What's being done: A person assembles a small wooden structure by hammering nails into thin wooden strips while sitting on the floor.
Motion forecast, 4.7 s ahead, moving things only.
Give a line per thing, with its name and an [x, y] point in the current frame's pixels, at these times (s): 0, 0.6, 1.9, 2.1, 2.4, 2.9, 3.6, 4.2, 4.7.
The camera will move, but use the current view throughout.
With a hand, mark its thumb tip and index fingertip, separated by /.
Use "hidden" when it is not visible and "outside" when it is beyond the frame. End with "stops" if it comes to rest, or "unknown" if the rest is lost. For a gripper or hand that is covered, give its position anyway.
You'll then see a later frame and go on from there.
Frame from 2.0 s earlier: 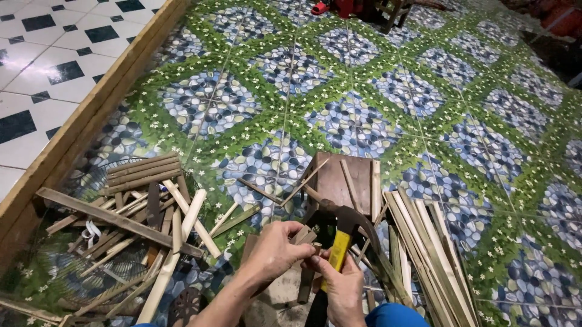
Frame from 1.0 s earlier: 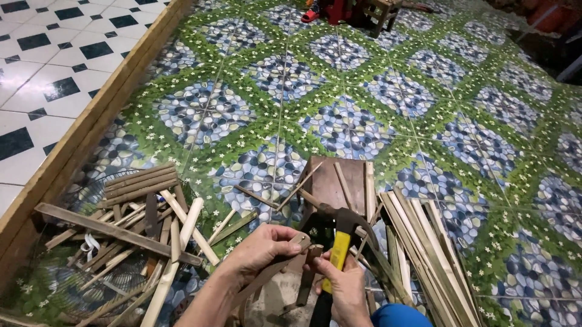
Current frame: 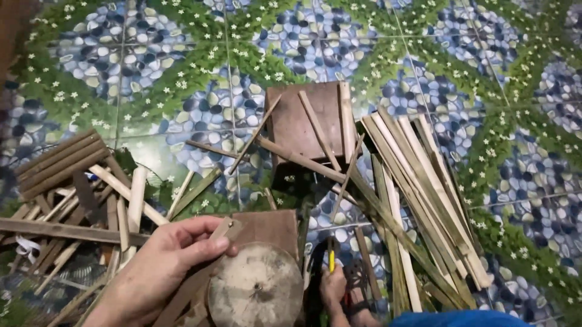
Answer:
claw hammer with yellow and black handle: [332, 265] hidden [328, 248] stops
long flat brown wooden strip: [191, 285] [197, 314] [210, 274] [197, 277] [170, 297] outside outside stops
short thin wooden strip: [307, 271] [307, 271] [307, 271] [303, 294] [336, 257] [242, 293] [253, 285] stops
left hand: [222, 242]/[237, 234] [232, 277]/[246, 260] [223, 261]/[233, 241] [228, 249]/[238, 237] [217, 247]/[231, 231] [210, 286]/[233, 262] [220, 305]/[241, 281] [218, 296]/[233, 278] [221, 300]/[238, 280]
right hand: [326, 270]/[331, 264] [269, 248]/[267, 235] [312, 274]/[310, 277] [315, 269]/[317, 265] [342, 237]/[338, 236] [259, 271]/[252, 260] [245, 282]/[236, 276] [244, 283]/[232, 262] [246, 285]/[233, 266]

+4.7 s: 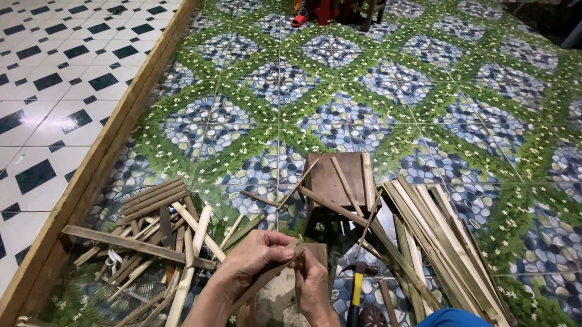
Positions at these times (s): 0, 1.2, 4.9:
long flat brown wooden strip: [262, 280] [265, 279] [288, 276]
left hand: [287, 257]/[296, 250] [288, 255]/[294, 244] [293, 267]/[298, 257]

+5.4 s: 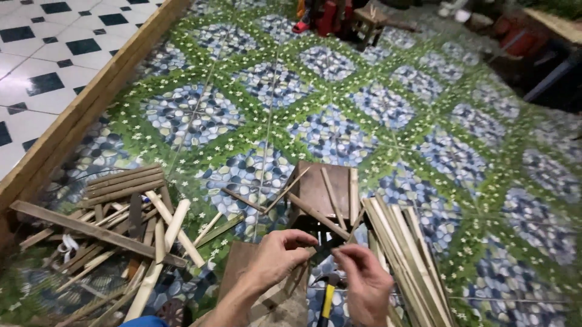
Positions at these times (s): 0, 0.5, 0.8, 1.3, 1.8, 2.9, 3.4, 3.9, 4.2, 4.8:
claw hammer with yellow and black handle: [326, 309] [326, 309] [326, 309] [326, 309] [326, 309] [326, 309] [342, 298] [366, 281] [372, 274] [377, 275]
left hand: [306, 255]/[315, 243] [307, 251]/[312, 244] [308, 252]/[311, 246] [309, 253]/[312, 248] [309, 250]/[312, 249] [305, 275]/[304, 274] [298, 265]/[299, 261] [314, 256]/[314, 254] [309, 256]/[309, 254] [317, 260]/[318, 253]
right hand: [339, 259]/[340, 250] [320, 247]/[317, 242] stops

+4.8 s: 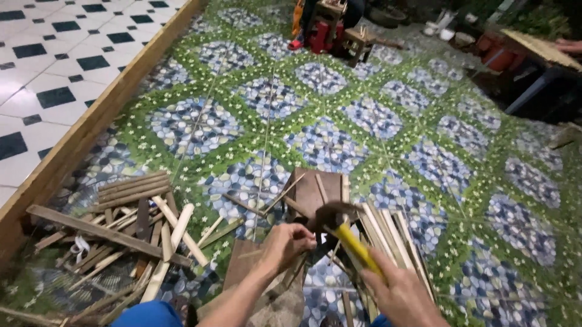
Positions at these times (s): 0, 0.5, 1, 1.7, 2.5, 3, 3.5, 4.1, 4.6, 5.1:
claw hammer with yellow and black handle: [364, 255] [376, 241] [355, 259] [356, 254] [356, 268] [354, 263] [362, 252] [353, 260] [363, 254] [374, 255]
left hand: [314, 246]/[314, 240] [312, 243]/[312, 241] [307, 240]/[306, 240] [307, 243]/[308, 243] [304, 242]/[307, 239] [313, 234]/[305, 242] [305, 235]/[307, 236] [314, 233]/[308, 238] [299, 240]/[306, 240] [300, 234]/[304, 235]
right hand: [367, 275]/[365, 249] [375, 262]/[378, 233] [361, 278]/[359, 258] [361, 275]/[359, 257] [360, 288]/[363, 262] [358, 282]/[356, 259] [362, 273]/[368, 245] [357, 280]/[359, 256] [367, 276]/[373, 248] [373, 279]/[383, 248]

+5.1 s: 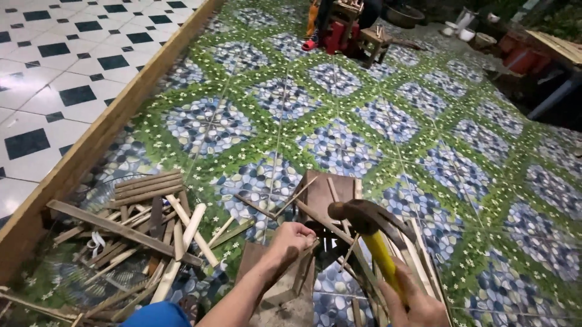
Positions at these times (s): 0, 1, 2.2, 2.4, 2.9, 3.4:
claw hammer with yellow and black handle: [386, 263] [364, 265] [372, 271] [343, 259] [327, 267] [340, 265]
long flat brown wooden strip: [286, 271] [286, 274] [282, 287] [290, 283] stops
short thin wooden strip: [302, 272] [303, 274] [307, 278] [309, 282] [311, 272] [312, 281]
left hand: [309, 239]/[313, 240] [313, 243]/[314, 247] [313, 251]/[318, 260] [313, 256]/[319, 258] [312, 253]/[313, 247] [313, 255]/[319, 263]
right hand: [384, 289]/[395, 257] [370, 289]/[373, 261] [363, 293]/[361, 288] [333, 264]/[330, 258] [321, 260]/[320, 259] [329, 263]/[330, 262]

